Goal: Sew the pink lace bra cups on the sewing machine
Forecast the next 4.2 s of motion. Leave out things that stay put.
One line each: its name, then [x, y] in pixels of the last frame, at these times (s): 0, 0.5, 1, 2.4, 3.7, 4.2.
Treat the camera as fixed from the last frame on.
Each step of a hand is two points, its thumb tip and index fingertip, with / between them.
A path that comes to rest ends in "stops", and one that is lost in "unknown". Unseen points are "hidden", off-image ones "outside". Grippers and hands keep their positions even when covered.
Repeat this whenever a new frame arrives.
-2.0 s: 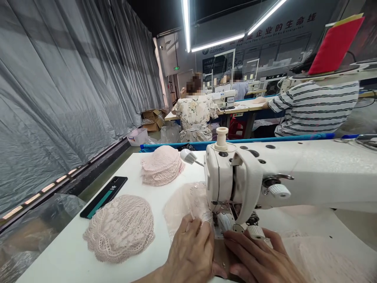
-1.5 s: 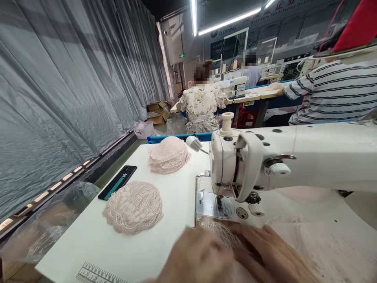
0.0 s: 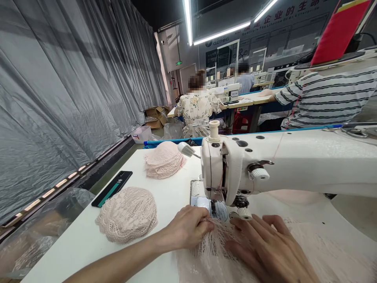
pink lace bra cup: [213, 255] [215, 249] [213, 231] [208, 219] [201, 202] [203, 201]
left hand: [211, 225]/[208, 234] [208, 220]/[209, 227] [198, 204]/[202, 212] [219, 239]/[224, 249] [216, 225]/[216, 220] [214, 226]/[218, 224]
right hand: [236, 232]/[233, 232] [223, 255]/[218, 237] [233, 225]/[221, 213] [243, 241]/[233, 254] [227, 245]/[221, 217] [236, 232]/[232, 233]

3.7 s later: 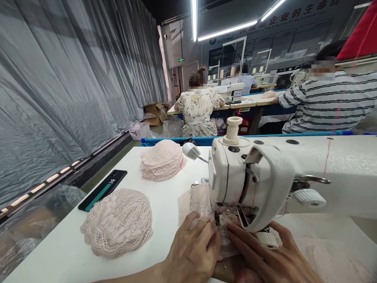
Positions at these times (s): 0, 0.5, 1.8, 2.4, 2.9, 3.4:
pink lace bra cup: [203, 212] [206, 213] [201, 204] [179, 229] outside hidden
left hand: [222, 243]/[221, 236] [220, 246]/[223, 242] [216, 238]/[218, 233] outside/[193, 262] outside unknown
right hand: [236, 270]/[227, 233] [254, 264]/[242, 256] [243, 258]/[235, 245] [239, 272]/[231, 261] unknown

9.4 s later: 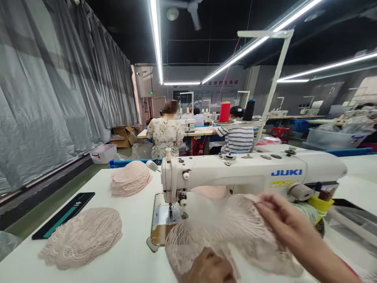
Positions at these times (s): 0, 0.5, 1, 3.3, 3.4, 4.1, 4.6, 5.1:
pink lace bra cup: [197, 244] outside outside outside outside outside outside outside
pink lace bra cup: [259, 232] [223, 226] stops
right hand: [256, 203]/[254, 208] outside outside outside outside outside outside outside

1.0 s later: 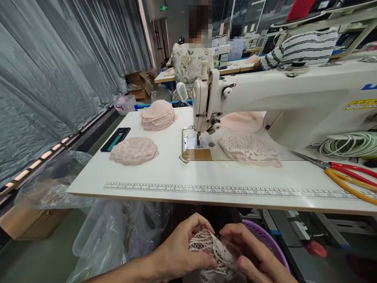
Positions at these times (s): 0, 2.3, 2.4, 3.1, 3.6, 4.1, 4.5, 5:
pink lace bra cup: [213, 256] [196, 229] [196, 231] [186, 247] [187, 244] [182, 234] [188, 225] [189, 232]
left hand: [219, 269]/[212, 236] [199, 232]/[199, 237] [198, 234]/[199, 237] [185, 248]/[192, 255] [189, 245]/[191, 249] [191, 238]/[190, 235] [182, 226]/[185, 227] [184, 224]/[180, 229]
right hand: [231, 252]/[220, 237] [209, 239]/[207, 238] [204, 242]/[201, 236] [189, 237]/[183, 238] [203, 240]/[193, 219] [189, 231]/[193, 234] [192, 220]/[202, 229] [191, 220]/[192, 218]

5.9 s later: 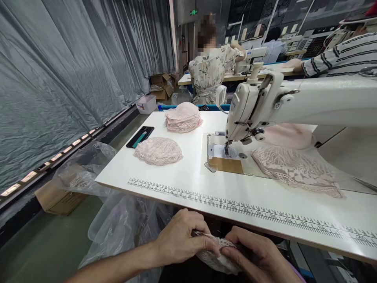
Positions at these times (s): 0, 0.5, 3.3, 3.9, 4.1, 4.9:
pink lace bra cup: [217, 253] [189, 223] [212, 135] [208, 137] [210, 136] [215, 140]
pink lace bra cup: [295, 169] [295, 169] [295, 169] [282, 163] [266, 168] [249, 183]
left hand: [223, 249]/[213, 251] [214, 193]/[208, 194] [232, 153]/[233, 152] [228, 157]/[229, 155] [229, 157]/[231, 154] [261, 164]/[252, 161]
right hand: [221, 244]/[228, 259] [211, 201]/[229, 221] [258, 146]/[259, 158] [254, 149]/[252, 158] [257, 147]/[261, 156] [263, 169]/[247, 156]

